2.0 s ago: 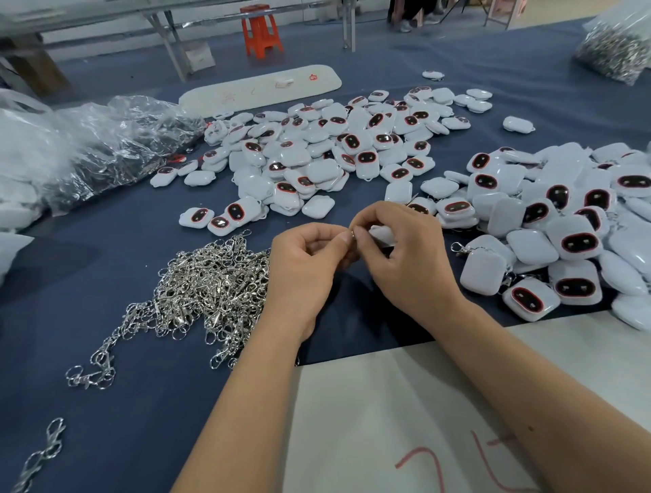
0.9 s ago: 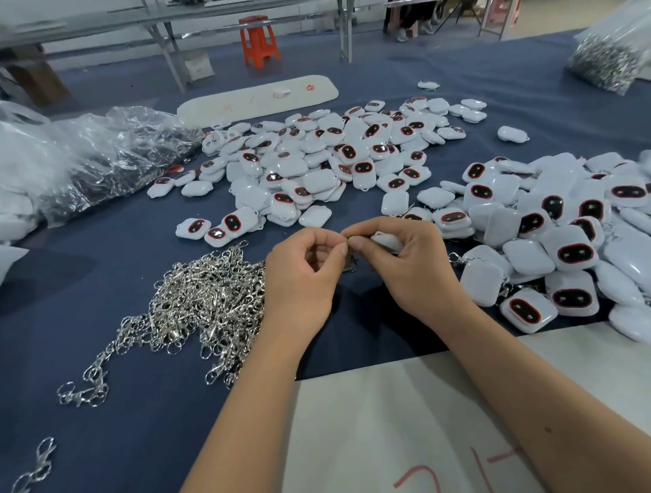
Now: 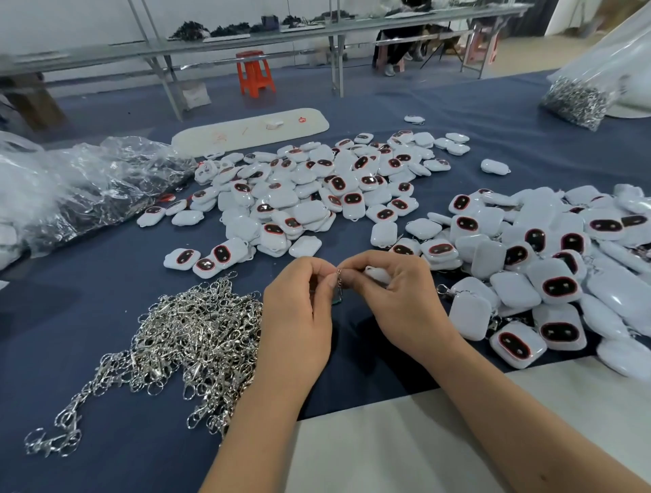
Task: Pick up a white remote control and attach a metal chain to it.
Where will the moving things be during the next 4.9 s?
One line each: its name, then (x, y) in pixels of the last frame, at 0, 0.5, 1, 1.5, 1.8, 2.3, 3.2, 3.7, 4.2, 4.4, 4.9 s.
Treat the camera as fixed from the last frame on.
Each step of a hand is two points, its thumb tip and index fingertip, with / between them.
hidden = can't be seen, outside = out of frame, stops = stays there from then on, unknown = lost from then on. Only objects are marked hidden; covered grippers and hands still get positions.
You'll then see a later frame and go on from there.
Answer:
white remote control with red-rimmed black buttons: (377, 274) (380, 274) (372, 261) (371, 272) (371, 273) (371, 267) (356, 259) (358, 266) (350, 258) stops
metal chain clasp: (338, 288) (339, 286) (347, 292) (345, 294) (346, 296) (352, 297) (332, 284) (333, 297) (326, 284) stops
left hand: (329, 273)/(338, 277) (328, 272)/(339, 277) (328, 280)/(337, 286) (332, 285)/(340, 291) (326, 295)/(340, 292) (334, 285)/(343, 292) (326, 273)/(326, 268) (326, 285)/(336, 289) (322, 270)/(319, 262) (319, 268)/(316, 260) (317, 275)/(335, 273)
right hand: (343, 273)/(336, 277) (342, 272)/(338, 276) (354, 258)/(361, 247) (354, 262)/(349, 266) (353, 269)/(347, 271) (354, 250)/(364, 258) (351, 258)/(351, 246) (343, 260)/(355, 258) (342, 273)/(353, 249) (339, 273)/(349, 255) (344, 268)/(350, 254)

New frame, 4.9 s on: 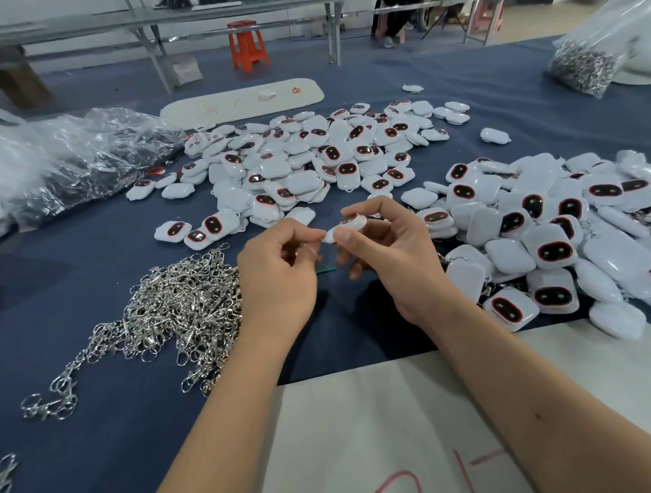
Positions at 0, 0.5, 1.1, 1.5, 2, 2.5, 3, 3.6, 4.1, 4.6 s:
white remote control with red-rimmed black buttons: (345, 227) (344, 219) (341, 230) (361, 215) (400, 244) (400, 244) (400, 244) hidden hidden hidden
metal chain clasp: (320, 247) (321, 246) (292, 244) (321, 247) hidden hidden hidden hidden hidden hidden
white remote control with red-rimmed black buttons: (300, 215) (300, 215) (300, 215) (300, 215) (300, 215) (316, 235) (332, 269) (359, 242) (377, 234) (366, 243)
metal chain clasp: hidden hidden hidden hidden hidden hidden (278, 253) (330, 236) (341, 232) (335, 247)
left hand: (309, 244)/(327, 239) (319, 234)/(320, 231) (307, 235)/(311, 230) (332, 245)/(337, 231) (287, 257)/(277, 240) (281, 270)/(263, 256) (278, 248)/(273, 240) (315, 249)/(311, 228) (307, 279)/(325, 260) (328, 249)/(333, 248)
right hand: (337, 235)/(343, 221) (340, 232)/(342, 211) (337, 233)/(340, 223) (353, 213)/(363, 208) (326, 242)/(315, 211) (311, 244)/(323, 223) (322, 294)/(314, 281) (325, 241)/(327, 242) (345, 226)/(348, 234) (340, 241)/(330, 237)

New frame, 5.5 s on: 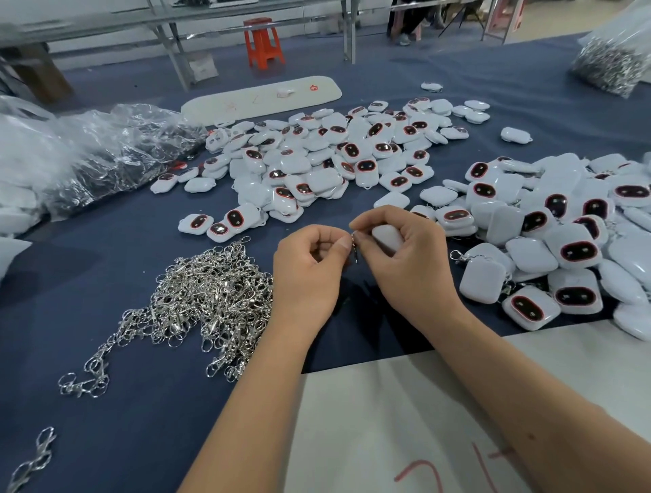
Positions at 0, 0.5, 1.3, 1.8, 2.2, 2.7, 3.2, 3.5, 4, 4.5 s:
white remote control with red-rimmed black buttons: (387, 238) (387, 238) (392, 236) (391, 237) (388, 238) (389, 237) (382, 240) (383, 239) (393, 221) (383, 223)
metal chain clasp: (353, 247) (356, 247) (354, 247) (352, 247) (349, 233) (353, 242) (352, 244) (350, 241) (356, 255) (365, 259)
left hand: (343, 240)/(349, 241) (343, 242)/(350, 246) (338, 238)/(351, 241) (336, 238)/(346, 241) (336, 233)/(344, 236) (340, 236)/(347, 239) (335, 243)/(347, 248) (336, 241)/(348, 248) (336, 249)/(347, 256) (347, 254)/(360, 261)
right hand: (361, 234)/(356, 229) (363, 235)/(356, 229) (358, 235)/(362, 227) (353, 232)/(354, 222) (354, 236)/(350, 232) (355, 233)/(351, 237) (365, 232)/(358, 237) (364, 229)/(358, 236) (378, 223)/(365, 192) (368, 212)/(380, 210)

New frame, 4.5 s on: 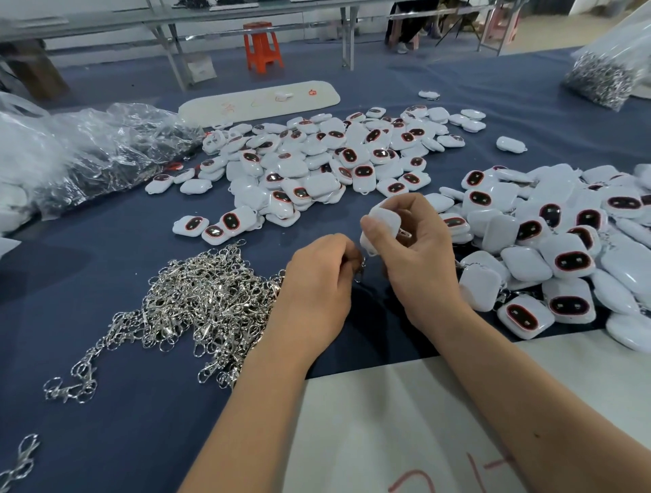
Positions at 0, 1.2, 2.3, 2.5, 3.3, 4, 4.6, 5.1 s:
white remote control with red-rimmed black buttons: (380, 229) (386, 234) (384, 233) (382, 232) (382, 233) (380, 232) (363, 228) (366, 226)
metal chain clasp: (361, 264) (367, 265) (362, 253) (355, 249) (358, 249) (353, 245) (336, 234) (341, 238)
left hand: (344, 259)/(356, 266) (358, 262)/(365, 267) (357, 258)/(358, 255) (345, 255)/(354, 247) (354, 252)/(357, 251) (348, 250)/(351, 249) (325, 236)/(330, 231) (333, 243)/(341, 241)
right hand: (365, 218)/(377, 216) (369, 226)/(390, 227) (375, 215)/(392, 220) (374, 215)/(391, 220) (375, 213)/(392, 218) (373, 215)/(390, 221) (355, 231)/(356, 216) (353, 229)/(359, 218)

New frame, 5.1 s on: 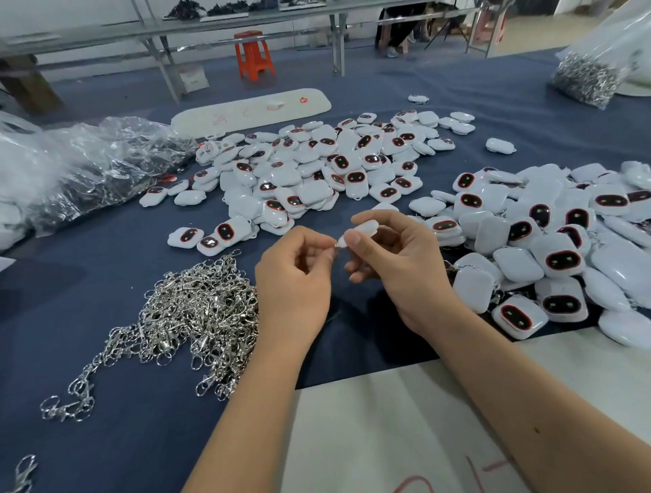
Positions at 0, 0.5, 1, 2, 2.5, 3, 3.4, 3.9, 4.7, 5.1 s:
white remote control with red-rimmed black buttons: (359, 233) (360, 233) (359, 233) (349, 236) (348, 242) (432, 221) hidden hidden hidden hidden
metal chain clasp: (335, 245) (334, 241) (333, 247) (308, 239) (313, 253) hidden hidden hidden hidden hidden
metal chain clasp: hidden hidden hidden hidden hidden hidden hidden hidden (308, 251) (323, 252)
left hand: (327, 251)/(335, 248) (332, 247)/(333, 241) (327, 253)/(333, 247) (318, 241)/(314, 232) (318, 254)/(324, 246) (296, 269)/(278, 247) (287, 266)/(291, 261) (271, 262)/(272, 261) (284, 236)/(306, 236) (305, 249)/(325, 238)
right hand: (346, 236)/(352, 224) (356, 220)/(358, 240) (347, 230)/(352, 232) (342, 242)/(342, 230) (336, 244)/(341, 233) (403, 229)/(430, 182) (355, 244)/(352, 219) (299, 235)/(265, 206) (402, 212)/(401, 208) (370, 233)/(350, 225)

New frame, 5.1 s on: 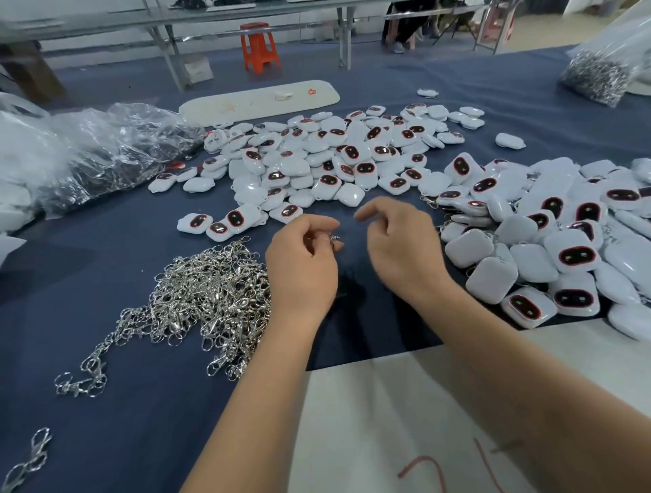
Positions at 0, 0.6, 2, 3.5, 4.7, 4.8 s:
white remote control with red-rimmed black buttons: hidden hidden (389, 241) (391, 237) (381, 249) (383, 227)
metal chain clasp: (334, 239) (354, 227) (351, 232) (352, 243) (354, 248) (356, 248)
left hand: (315, 236)/(335, 226) (341, 242)/(348, 231) (347, 241)/(349, 239) (338, 233)/(347, 240) (342, 242)/(349, 251) (345, 244)/(350, 254)
right hand: (381, 222)/(360, 214) (352, 229)/(348, 239) (359, 232)/(351, 237) (356, 231)/(354, 236) (384, 233)/(383, 209) (372, 234)/(382, 203)

